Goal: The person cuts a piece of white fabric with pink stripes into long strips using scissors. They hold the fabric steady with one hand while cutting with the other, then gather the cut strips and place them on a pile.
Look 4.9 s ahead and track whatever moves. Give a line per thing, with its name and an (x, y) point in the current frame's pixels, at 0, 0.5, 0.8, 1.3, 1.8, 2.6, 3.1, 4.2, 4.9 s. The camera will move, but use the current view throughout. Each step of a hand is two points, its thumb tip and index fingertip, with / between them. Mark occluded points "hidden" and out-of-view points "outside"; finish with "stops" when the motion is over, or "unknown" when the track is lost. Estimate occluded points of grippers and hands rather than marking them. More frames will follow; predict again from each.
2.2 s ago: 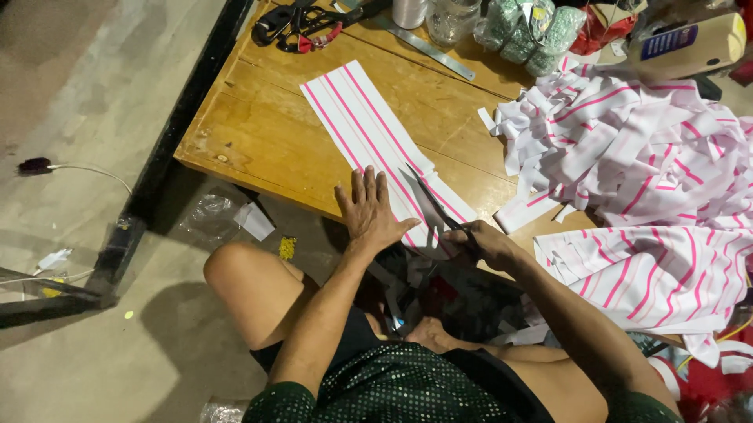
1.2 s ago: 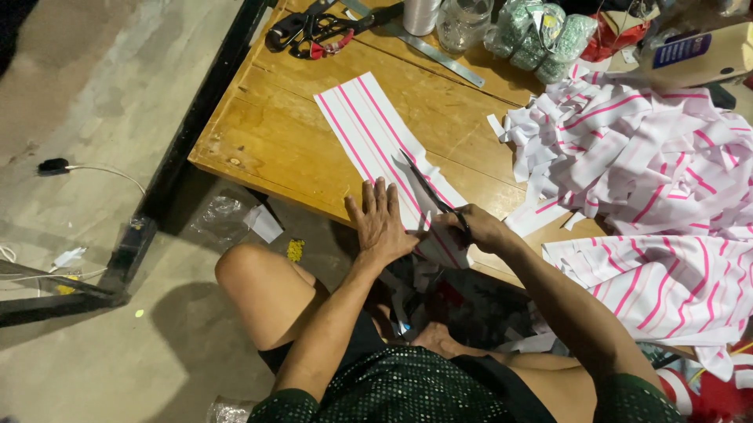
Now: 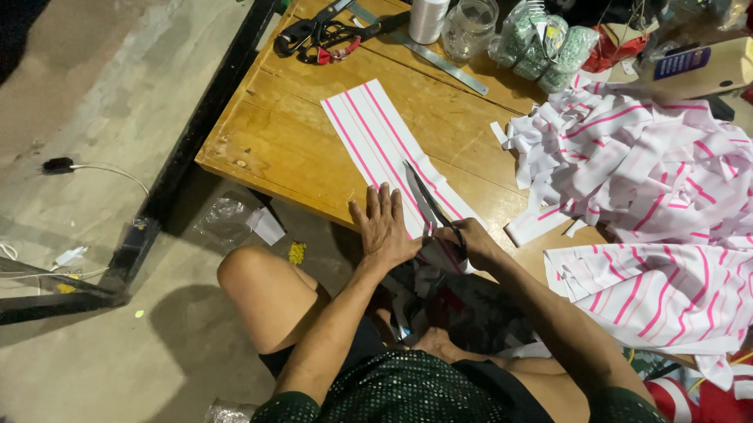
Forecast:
black tailor scissors: (435, 208) (429, 195) (428, 196) (424, 192) (423, 189) (414, 170) (409, 163) (395, 140) (390, 134)
white fabric panel with pink stripes: (389, 168) (391, 171) (390, 173) (390, 173) (393, 177) (394, 186) stops
left hand: (428, 237)/(396, 190) (422, 244)/(396, 192) (422, 250)/(398, 196) (417, 221)/(391, 179) (384, 155)/(358, 115) (388, 158)/(360, 115) (388, 159)/(360, 114) (379, 161)/(359, 116) (380, 160)/(359, 115)
right hand: (432, 230)/(447, 243) (432, 214)/(443, 227) (429, 217)/(442, 229) (424, 214)/(435, 224) (424, 213)/(438, 224) (411, 190)/(428, 205) (401, 181)/(418, 198) (388, 150)/(401, 165) (387, 148)/(399, 159)

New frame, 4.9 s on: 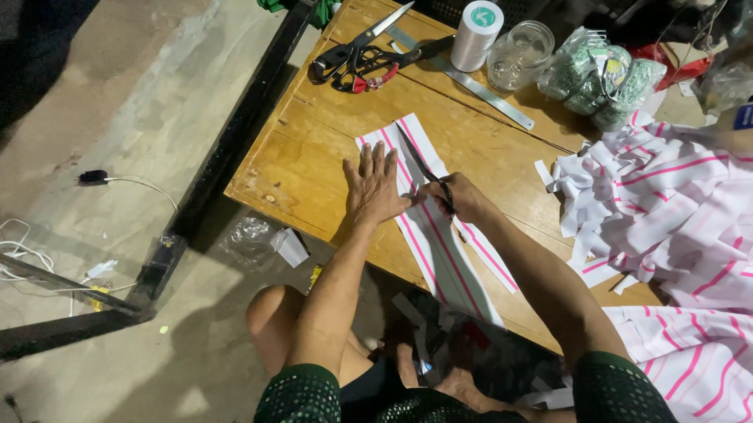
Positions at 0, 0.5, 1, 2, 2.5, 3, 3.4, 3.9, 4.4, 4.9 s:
black tailor scissors: (427, 173) (434, 154) (431, 242) (410, 217) (429, 238) (503, 211) (518, 206) (514, 235) (526, 330) (510, 319)
white fabric panel with pink stripes: (424, 223) (421, 222) (395, 201) (387, 182) (382, 182) (413, 195) (402, 180) (404, 175) (404, 174) (410, 177)
narrow white strip with pink stripe: hidden (467, 216) (467, 216) (540, 228) hidden hidden hidden hidden hidden hidden
left hand: (415, 200)/(394, 151) (400, 196)/(390, 149) (383, 168)/(369, 145) (563, 191)/(567, 181) (451, 165)/(456, 152) (429, 209)/(409, 165) (422, 187)/(406, 140) (480, 288)/(466, 245) (469, 278)/(464, 279) (480, 288)/(469, 286)
right hand: (423, 187)/(434, 199) (426, 176)/(437, 189) (457, 278)/(461, 271) (441, 254)/(443, 260) (451, 257)/(450, 258) (500, 245)/(516, 244) (502, 238)/(520, 244) (507, 272)/(518, 273) (538, 378)/(551, 384) (513, 358)/(526, 368)

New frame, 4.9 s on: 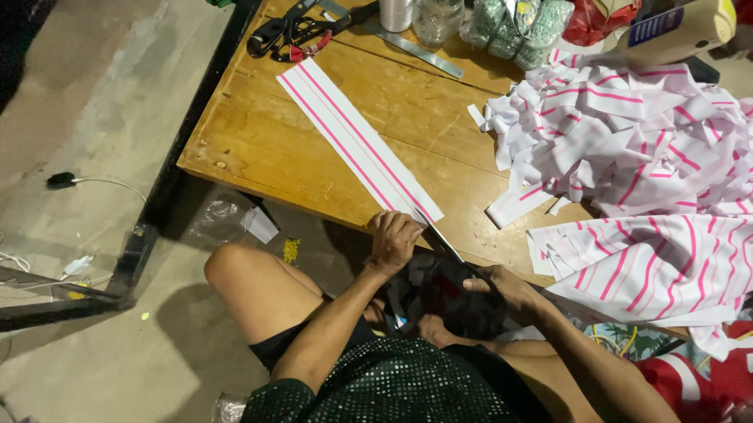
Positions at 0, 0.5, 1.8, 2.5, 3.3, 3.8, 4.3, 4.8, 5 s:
black tailor scissors: (454, 254) (450, 252) (432, 238) (423, 233) (419, 234) (418, 226) (413, 217) (402, 203) (402, 201)
white fabric panel with pink stripes: (359, 143) (358, 143) (364, 148) (365, 158) stops
left hand: (424, 229)/(416, 230) (424, 230)/(417, 231) (428, 240)/(422, 241) (411, 234)/(371, 186) (415, 239)/(375, 188) (414, 242)/(377, 191) (410, 244)/(379, 192) (396, 248)/(378, 191) (399, 246)/(379, 192)
right hand: (459, 287)/(474, 296) (460, 285)/(475, 296) (438, 269)/(455, 284) (420, 259)/(435, 271) (418, 259)/(435, 272) (422, 255)/(438, 267) (413, 242)/(425, 252) (404, 226)/(421, 234) (401, 224)/(419, 235)

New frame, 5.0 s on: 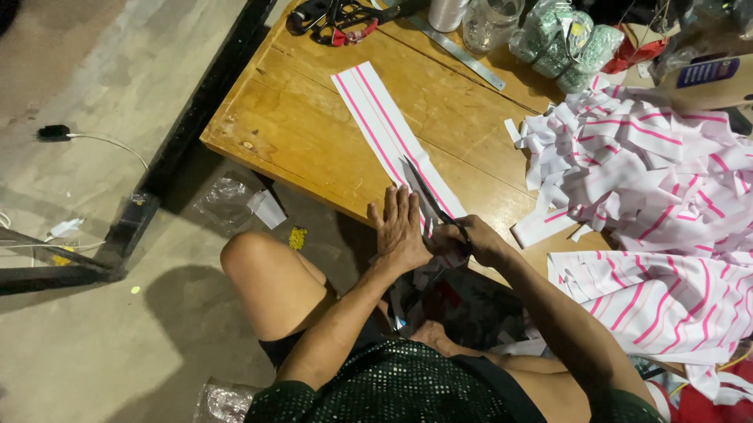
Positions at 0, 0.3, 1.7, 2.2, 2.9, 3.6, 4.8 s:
black tailor scissors: (435, 206) (428, 194) (458, 229) (454, 226) (441, 206) (434, 196) (424, 187)
white fabric panel with pink stripes: (397, 157) (395, 160) (421, 187) (418, 186) (418, 187) (417, 187) (405, 178)
left hand: (427, 252)/(413, 194) (434, 253)/(413, 195) (425, 209)/(388, 160) (424, 210)/(387, 160) (425, 211)/(388, 160) (426, 211)/(389, 160) (399, 176)/(372, 135)
right hand: (433, 230)/(447, 242) (427, 215)/(440, 228) (459, 255)/(477, 266) (460, 252)/(476, 264) (444, 231)/(460, 240) (437, 218)/(452, 227) (422, 209)/(439, 220)

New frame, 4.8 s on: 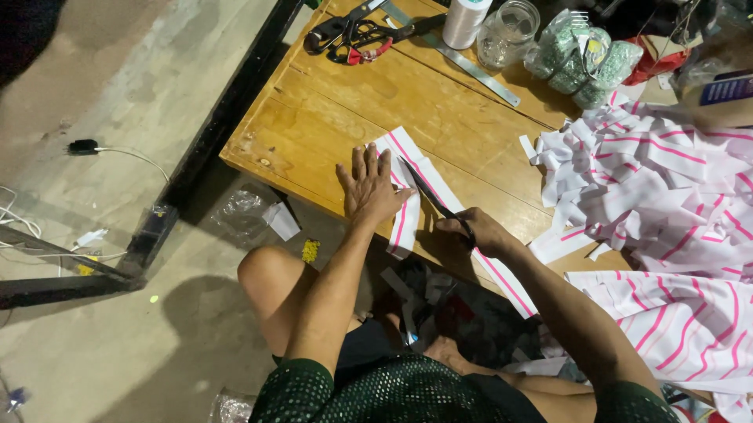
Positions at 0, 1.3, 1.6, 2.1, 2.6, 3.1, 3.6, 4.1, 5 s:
black tailor scissors: (437, 203) (421, 182) (420, 182) (416, 174) (519, 207) (526, 209) (531, 213) (533, 217) (502, 205)
white fabric panel with pink stripes: (418, 195) (406, 201) (406, 201) (407, 205) (424, 197) (433, 210) (611, 94) hidden hidden
left hand: (412, 192)/(385, 152) (408, 193)/(385, 152) (409, 193)/(385, 152) (407, 193)/(385, 153) (417, 190)/(431, 175) (399, 173)/(395, 177) (704, 83)/(697, 96) (616, 183)/(622, 166) (442, 208)/(432, 177)
right hand: (434, 225)/(451, 237) (415, 201)/(427, 211) (421, 200)/(431, 209) (414, 189)/(425, 200) (520, 239)/(530, 243) (520, 245)/(529, 243) (516, 239)/(527, 246) (520, 246)/(527, 245) (497, 234)/(506, 232)

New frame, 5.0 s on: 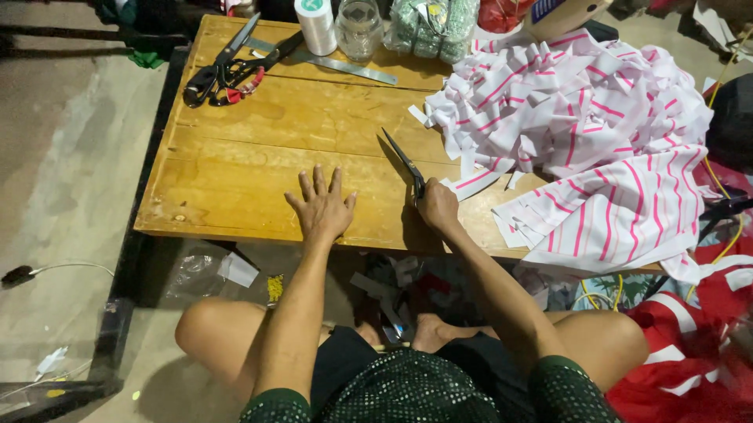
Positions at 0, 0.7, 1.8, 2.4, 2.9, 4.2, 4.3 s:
black tailor scissors: (412, 172) (405, 174) (387, 148) stops
large white fabric with pink stripes: (612, 211) (612, 211) (612, 214) (572, 134) (504, 196) (457, 206) (455, 206)
left hand: (354, 194)/(337, 171) (346, 194)/(331, 172) (346, 193)/(331, 172) (346, 192)/(330, 168) (377, 208)/(337, 173) (329, 202)/(322, 178) (330, 201)/(323, 177)
right hand: (421, 199)/(429, 194) (415, 201)/(417, 199) (544, 211)/(547, 208) (613, 3)/outside (340, 195)/(339, 196) (544, 181)/(590, 171) (524, 188)/(566, 177)

